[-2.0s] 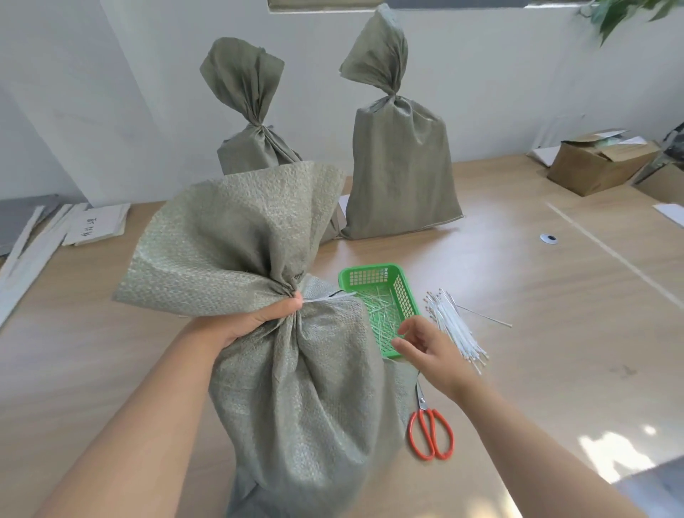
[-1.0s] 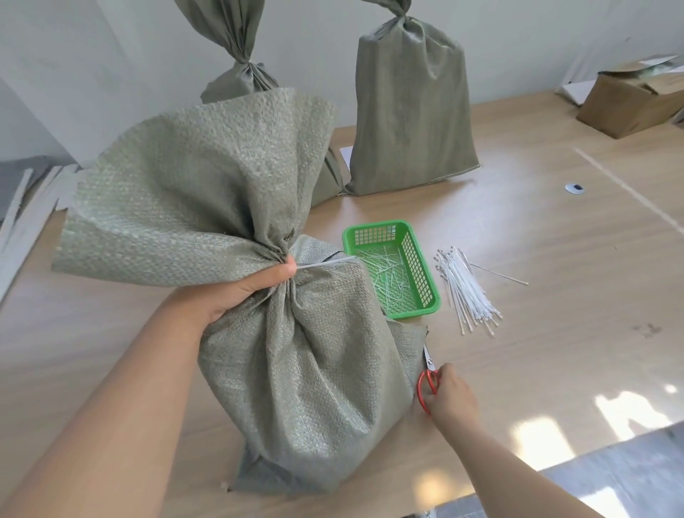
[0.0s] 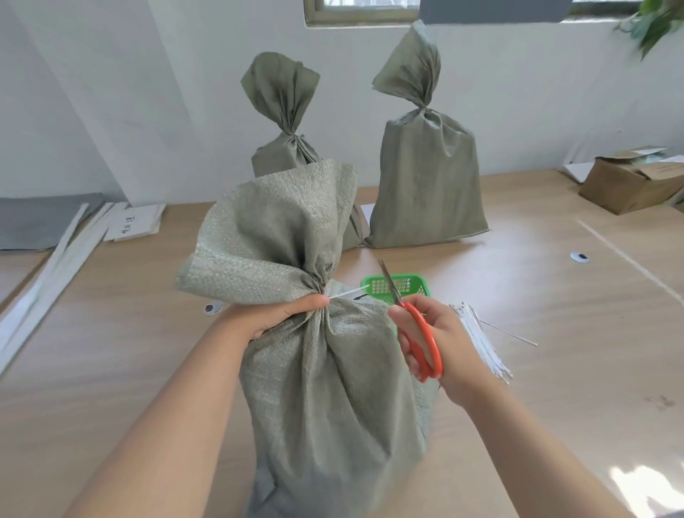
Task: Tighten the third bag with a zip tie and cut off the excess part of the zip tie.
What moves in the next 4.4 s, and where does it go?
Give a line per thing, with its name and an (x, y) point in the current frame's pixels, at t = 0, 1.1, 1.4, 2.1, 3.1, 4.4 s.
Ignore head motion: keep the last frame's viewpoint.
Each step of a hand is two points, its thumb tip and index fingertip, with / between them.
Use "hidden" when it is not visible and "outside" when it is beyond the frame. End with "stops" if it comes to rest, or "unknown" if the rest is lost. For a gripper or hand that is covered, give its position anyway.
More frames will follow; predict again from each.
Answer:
orange-handled scissors: (413, 324) (360, 355) (358, 356) (354, 352) (354, 349) (440, 411)
left hand: (327, 298)/(315, 291) (322, 282)/(314, 270) (325, 281)/(314, 271) (324, 284)/(318, 275) (328, 281)/(320, 271) (322, 280)/(305, 263)
right hand: (388, 309)/(395, 320) (336, 329)/(347, 351) (334, 333)/(346, 353) (329, 326)/(339, 345) (333, 328)/(341, 342) (442, 413)/(446, 405)

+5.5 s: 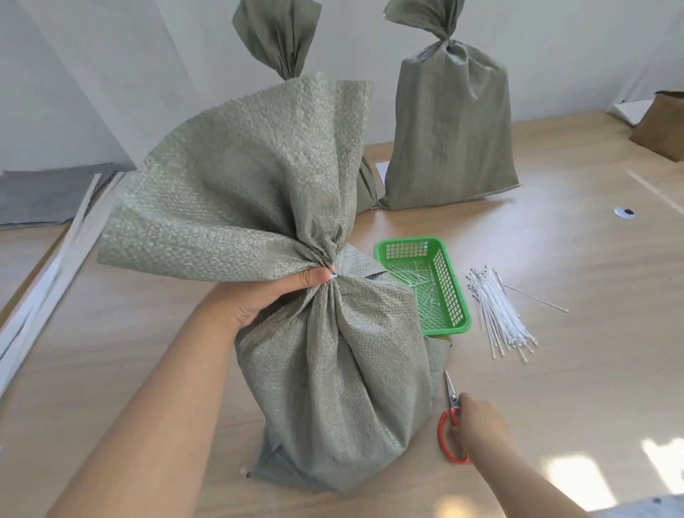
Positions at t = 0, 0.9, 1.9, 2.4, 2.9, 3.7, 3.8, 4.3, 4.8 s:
gray-green woven sack: (326, 326) (328, 342) (290, 320) (336, 236) outside outside outside outside (682, 65)
left hand: (329, 272)/(331, 257) (316, 289)/(299, 273) (191, 327)/(242, 317) (211, 241)/(204, 205) (670, 150)/(582, 116) outside outside outside (666, 37)/(627, 61)
right hand: (455, 425)/(459, 414) (374, 304)/(352, 290) (344, 370)/(346, 294) (421, 275)/(404, 202) outside outside outside outside outside

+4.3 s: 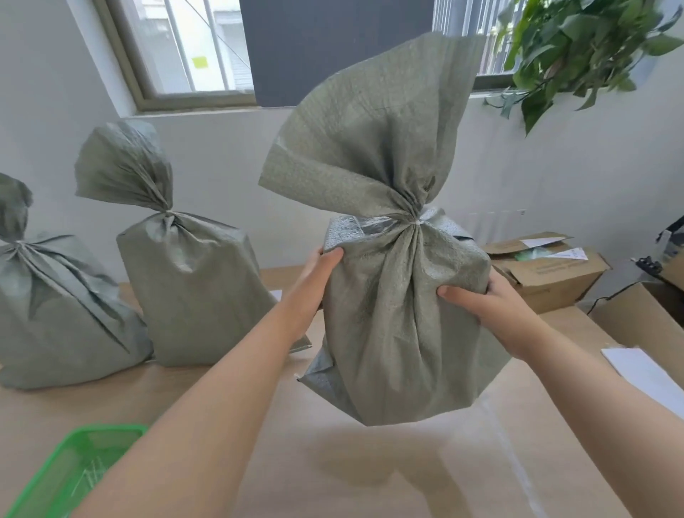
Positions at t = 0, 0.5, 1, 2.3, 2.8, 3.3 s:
gray-green woven sack: (404, 272) (391, 255) (379, 264) stops
left hand: (342, 248)/(347, 246) (353, 232)/(352, 242) (344, 241)/(344, 249) (345, 251)/(334, 242) (352, 258)/(353, 259) (345, 251)/(341, 252)
right hand: (439, 290)/(441, 260) (416, 279)/(420, 244) (409, 251)/(404, 253) (409, 251)/(423, 240) (413, 246)/(420, 242) (409, 247)/(415, 240)

